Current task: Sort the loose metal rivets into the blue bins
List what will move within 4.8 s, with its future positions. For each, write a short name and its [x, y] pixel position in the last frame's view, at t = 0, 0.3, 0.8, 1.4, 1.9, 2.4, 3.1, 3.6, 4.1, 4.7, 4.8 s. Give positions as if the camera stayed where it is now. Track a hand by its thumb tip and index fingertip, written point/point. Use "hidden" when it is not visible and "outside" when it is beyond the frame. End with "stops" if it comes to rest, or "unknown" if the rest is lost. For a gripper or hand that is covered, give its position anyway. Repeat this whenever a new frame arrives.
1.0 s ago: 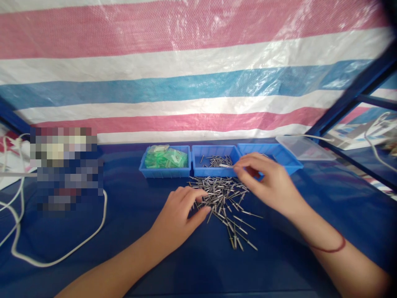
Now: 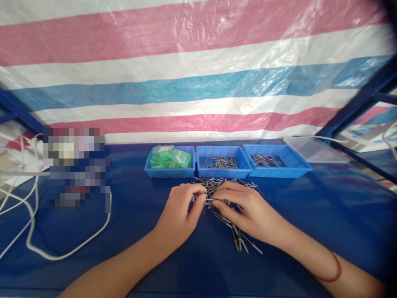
silver metal rivet: [208, 200] [210, 197] [210, 197] [239, 165] [254, 157] hidden hidden hidden hidden hidden hidden
left hand: [202, 198]/[205, 195] [204, 198]/[204, 191] [205, 199]/[208, 199] [204, 201]/[210, 197] [205, 205]/[206, 200] [203, 197]/[205, 198] [208, 200]/[211, 198] [204, 198]/[207, 192] [207, 210]/[207, 206] [209, 206]/[207, 204] [208, 202]/[208, 205]
right hand: [217, 203]/[213, 208] [214, 201]/[209, 209] [213, 201]/[209, 205] [250, 167]/[246, 169] [260, 159]/[257, 159] [217, 206]/[212, 191] [219, 194]/[216, 196] [222, 192]/[218, 195] [265, 156]/[266, 152] [216, 206]/[208, 204] [215, 208]/[207, 204]

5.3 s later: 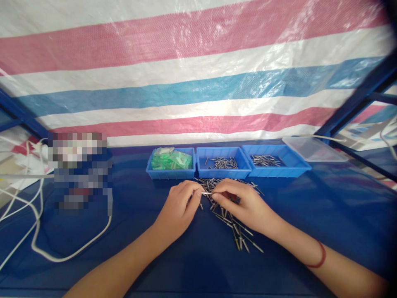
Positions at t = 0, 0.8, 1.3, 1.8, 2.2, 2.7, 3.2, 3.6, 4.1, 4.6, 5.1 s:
silver metal rivet: [207, 193] [211, 194] [219, 179] hidden hidden hidden hidden hidden hidden hidden hidden
silver metal rivet: hidden hidden hidden hidden hidden [210, 194] [210, 195] [208, 194] [250, 153] hidden hidden
left hand: [201, 193]/[205, 196] [208, 201]/[211, 201] [209, 205]/[210, 194] [208, 210]/[208, 212] [199, 201]/[207, 198] [206, 201]/[207, 196] [208, 201]/[207, 200] [204, 198]/[202, 201] [202, 207]/[197, 185] [209, 218]/[203, 190] [175, 192]/[176, 180]
right hand: [216, 196]/[214, 201] [217, 194]/[217, 197] [229, 183]/[228, 188] [253, 163]/[251, 158] [218, 198]/[214, 199] [215, 194]/[215, 196] [215, 196]/[214, 198] [216, 195]/[215, 198] [259, 155]/[260, 154] [251, 225]/[243, 212] [244, 258]/[232, 228]

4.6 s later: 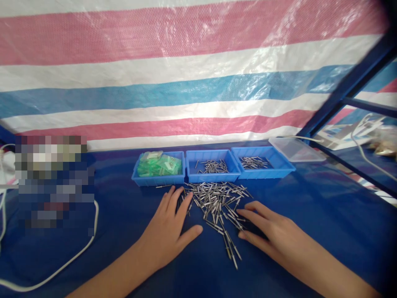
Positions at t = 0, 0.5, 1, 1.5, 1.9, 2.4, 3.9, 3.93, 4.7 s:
silver metal rivet: [162, 187] [167, 186] [184, 196] [197, 196] [200, 200] [199, 194] [201, 206] [202, 206] [237, 156]
left hand: [199, 227]/[193, 196] [164, 201]/[165, 187] [179, 197]/[183, 200] [195, 199]/[197, 200] [199, 208]/[201, 210] [194, 204]/[193, 199] [200, 215]/[201, 223] [200, 216]/[202, 221] [181, 209]/[178, 202]
right hand: [241, 231]/[234, 217] [235, 267]/[223, 236] [217, 219]/[207, 211] [200, 200]/[199, 200] [205, 203]/[203, 205] [212, 195]/[206, 199] [205, 205]/[202, 207] [206, 205]/[202, 208] [243, 163]/[243, 166]

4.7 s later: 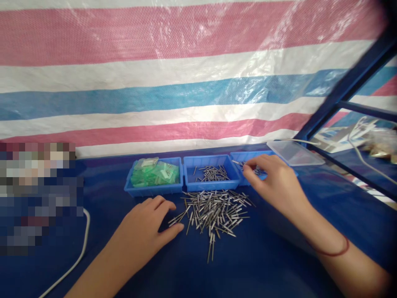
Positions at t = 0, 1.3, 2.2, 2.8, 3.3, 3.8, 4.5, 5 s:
silver metal rivet: hidden [201, 220] [238, 159] hidden hidden hidden hidden hidden
left hand: [179, 224]/[176, 214] [198, 223]/[202, 230] [185, 230]/[175, 223] [188, 220]/[188, 227] [196, 221]/[196, 220] [192, 218]/[196, 218] [187, 224]/[187, 222] [193, 223]/[196, 226]
right hand: [244, 170]/[244, 173] [207, 223]/[206, 224] [247, 166]/[245, 168] [204, 225]/[199, 224] [203, 226]/[201, 233] [209, 218]/[208, 225] [252, 161]/[253, 156] [202, 225]/[199, 225]

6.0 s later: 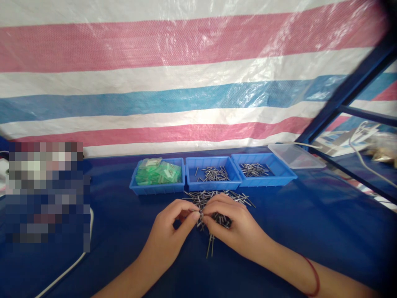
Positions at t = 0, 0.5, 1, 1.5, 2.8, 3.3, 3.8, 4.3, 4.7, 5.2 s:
silver metal rivet: [202, 214] [216, 192] hidden hidden hidden hidden hidden hidden hidden hidden
silver metal rivet: hidden hidden hidden [198, 208] [234, 164] hidden hidden hidden hidden hidden
silver metal rivet: hidden hidden hidden hidden hidden [196, 212] [200, 212] [201, 212] [213, 194] hidden
left hand: [196, 215]/[199, 216] [195, 220]/[195, 213] [185, 215]/[187, 221] [189, 209]/[191, 216] [190, 217]/[192, 214] [189, 212]/[191, 215] [195, 212]/[194, 212] [196, 213]/[196, 213] [200, 221]/[201, 214] [194, 217]/[197, 222]
right hand: [207, 218]/[205, 223] [225, 194]/[225, 199] [238, 174]/[235, 166] [206, 213]/[204, 212] [242, 172]/[239, 172] [219, 200]/[214, 199] [207, 217]/[205, 224] [208, 215]/[207, 221] [223, 197]/[221, 201] [244, 170]/[242, 171]

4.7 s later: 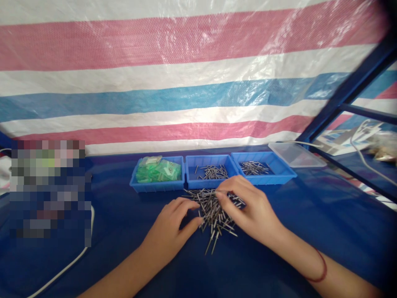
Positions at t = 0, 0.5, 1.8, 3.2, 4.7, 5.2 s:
silver metal rivet: hidden hidden hidden [196, 215] [222, 186] hidden
left hand: [199, 219]/[200, 212] [193, 215]/[196, 219] [196, 216]/[199, 218] [186, 214]/[188, 222] [198, 219]/[200, 211] [194, 221]/[196, 225]
right hand: [221, 195]/[220, 199] [243, 169]/[241, 169] [213, 209]/[210, 213] [202, 219]/[201, 219] [229, 190]/[225, 190] [268, 156]/[265, 153]

